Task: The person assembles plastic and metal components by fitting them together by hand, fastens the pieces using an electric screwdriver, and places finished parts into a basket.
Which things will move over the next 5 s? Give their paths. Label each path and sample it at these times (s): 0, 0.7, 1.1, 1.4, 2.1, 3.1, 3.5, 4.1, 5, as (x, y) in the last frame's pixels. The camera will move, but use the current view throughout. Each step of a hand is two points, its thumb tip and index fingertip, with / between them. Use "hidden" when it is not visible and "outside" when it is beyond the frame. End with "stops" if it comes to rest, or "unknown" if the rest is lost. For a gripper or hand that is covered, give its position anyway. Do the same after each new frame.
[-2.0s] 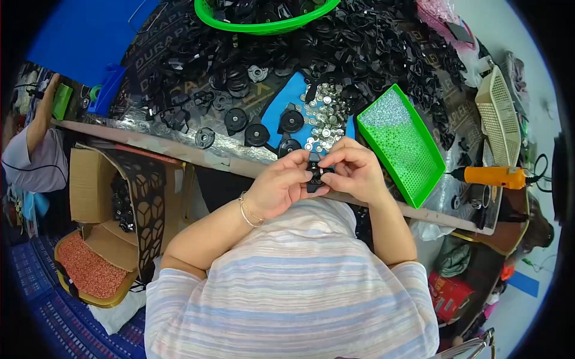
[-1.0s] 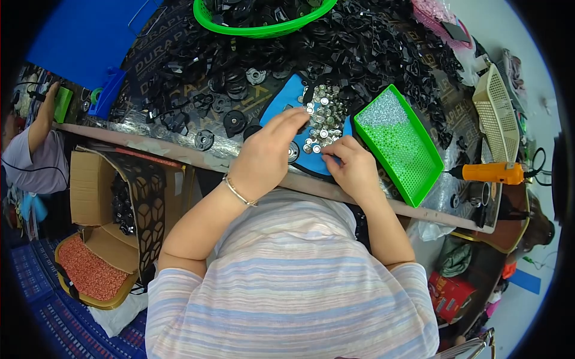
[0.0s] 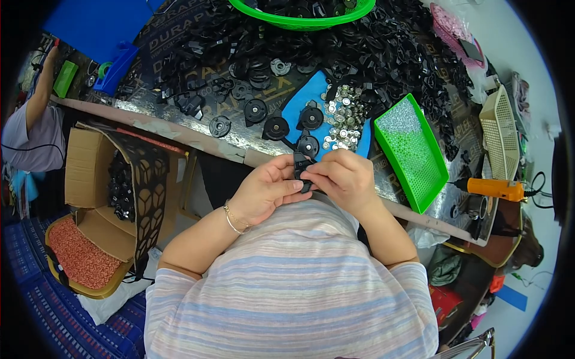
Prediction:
black plastic base piece: (303, 171) (283, 162) (255, 146) (236, 135) (203, 141) (228, 164) (217, 174) (251, 173) (312, 178)
round black cover plate: (220, 126) (220, 126) (220, 126) (220, 126) (220, 126) (220, 126) (221, 124) (336, 161) (327, 179)
small silver metal disc: hidden hidden hidden hidden hidden (233, 162) (222, 172) (254, 173) (313, 178)
left hand: (299, 183)/(307, 162) (284, 178)/(288, 149) (243, 144)/(253, 121) (225, 138)/(237, 120) (212, 155)/(202, 130) (227, 173)/(232, 153) (216, 185)/(217, 163) (246, 184)/(252, 162) (303, 185)/(312, 168)
right hand: (309, 178)/(316, 170) (297, 170)/(301, 161) (302, 160)/(299, 152) (287, 159)/(285, 151) (254, 148)/(250, 145) (242, 145)/(234, 128) (237, 126)/(216, 114) (350, 163)/(340, 164) (334, 196)/(331, 163)

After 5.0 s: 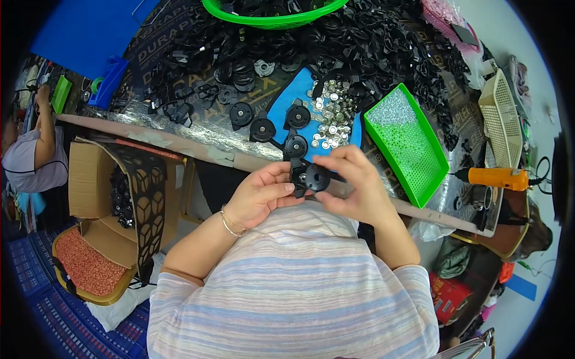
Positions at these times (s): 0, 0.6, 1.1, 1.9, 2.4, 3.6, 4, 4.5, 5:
black plastic base piece: (301, 178) (299, 182) (276, 104) stops
round black cover plate: (315, 178) (305, 179) (281, 100) stops
black plastic base piece: hidden hidden hidden hidden (261, 149) (289, 164) (288, 165) (272, 166) (259, 167)
small silver metal disc: hidden hidden hidden hidden hidden (295, 162) (285, 164) (273, 166) (260, 167)
left hand: (292, 185)/(302, 167) (293, 187)/(303, 169) (270, 107)/(269, 91) (207, 100)/(195, 87) (257, 151)/(259, 135) (287, 168)/(292, 160) (286, 171)/(294, 165) (264, 176)/(276, 162) (251, 176)/(265, 159)
right hand: (326, 195)/(319, 161) (316, 195)/(305, 166) (310, 184)/(312, 147) (342, 146)/(343, 129) (328, 112)/(326, 107) (306, 163)/(303, 158) (300, 162)/(296, 155) (266, 77)/(254, 67) (266, 59)/(260, 51)

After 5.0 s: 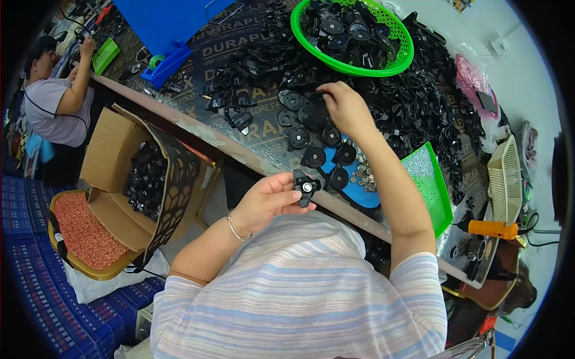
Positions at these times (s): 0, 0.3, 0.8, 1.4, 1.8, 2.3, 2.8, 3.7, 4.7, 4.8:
orange electric screwdriver: (492, 229) (492, 229) (492, 229) (492, 229) (492, 229) (494, 223) (497, 227) (473, 229) (475, 235) (475, 235)
black plastic base piece: (305, 188) (319, 186) (334, 192) (335, 198) (336, 200) (355, 214) (380, 215) stops
round black cover plate: (321, 97) (342, 160) (342, 192) (340, 196) (338, 199) (356, 214) (382, 214) (386, 211) stops
small silver metal disc: (306, 188) (320, 185) hidden hidden hidden hidden hidden hidden hidden hidden
left hand: (298, 193)/(311, 182) (313, 187)/(320, 185) (329, 191)/(340, 187) (326, 199)/(339, 191) (331, 201)/(341, 192) (357, 223)/(365, 210) (384, 220)/(385, 213) (389, 216)/(387, 210) stops
right hand: (327, 96)/(323, 87) (346, 150)/(346, 145) (346, 209)/(349, 174) (345, 213)/(343, 185) (340, 216)/(341, 188) (478, 214)/(505, 234) (495, 213)/(502, 210) (462, 216)/(467, 209) (458, 230)/(462, 214) (457, 230)/(461, 214)

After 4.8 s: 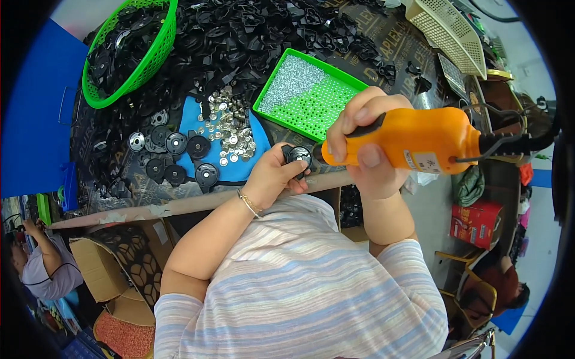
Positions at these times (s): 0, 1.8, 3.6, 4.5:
orange electric screwdriver: (402, 142) (402, 114) (406, 108) (423, 126)
right hand: (357, 153)/(361, 114) (372, 107)/(386, 90) (369, 103)/(385, 83) (414, 121)/(414, 95)

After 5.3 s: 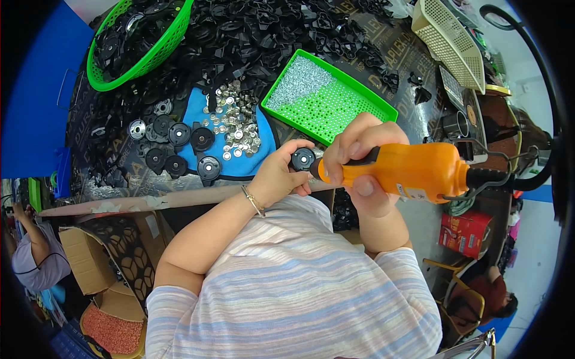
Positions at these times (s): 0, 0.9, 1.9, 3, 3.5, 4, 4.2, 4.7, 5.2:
orange electric screwdriver: (395, 170) (428, 157) (422, 130) (432, 144) (398, 167) (436, 158) (415, 124) (411, 117) (422, 126)
round black plastic assembly: (202, 138) (202, 138) (228, 135) (295, 165) stops
left hand: (310, 177)/(313, 147) (156, 28)/outside (227, 132)/(220, 121) (297, 166)/(297, 160) (297, 166)/(295, 162) (298, 168)/(297, 163) stops
right hand: (348, 187)/(352, 150) (436, 162)/(426, 126) (398, 113)/(415, 103) (420, 137)/(420, 113) (359, 174)/(362, 141) (432, 167)/(427, 122) (388, 112)/(403, 98) (391, 104)/(397, 92) (407, 113)/(411, 98)

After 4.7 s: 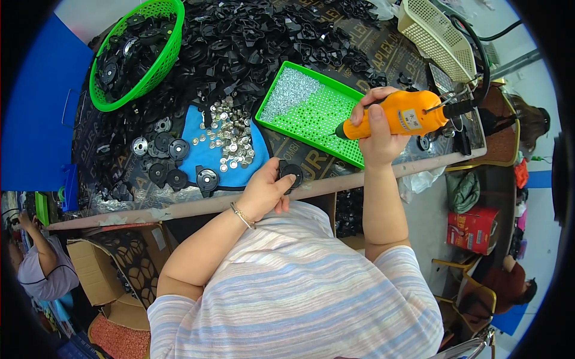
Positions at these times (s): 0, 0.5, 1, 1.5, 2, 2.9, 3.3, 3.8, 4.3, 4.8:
orange electric screwdriver: (394, 117) (404, 123) (383, 160) (367, 157) (395, 121) (393, 116) (395, 170) (377, 180) (379, 174) (377, 181)
left hand: (294, 178)/(291, 173) (294, 178)/(291, 174) (295, 178)/(292, 173) (295, 178)/(292, 174) (293, 177)/(291, 162) (300, 191)/(295, 165) stops
right hand: (372, 106)/(378, 93) (387, 112)/(391, 97) (357, 172)/(350, 135) (323, 172)/(324, 135) (370, 111)/(380, 96) (368, 106)/(376, 93) (373, 189)/(371, 146) (341, 200)/(344, 157) (356, 192)/(350, 150) (340, 201)/(349, 156)

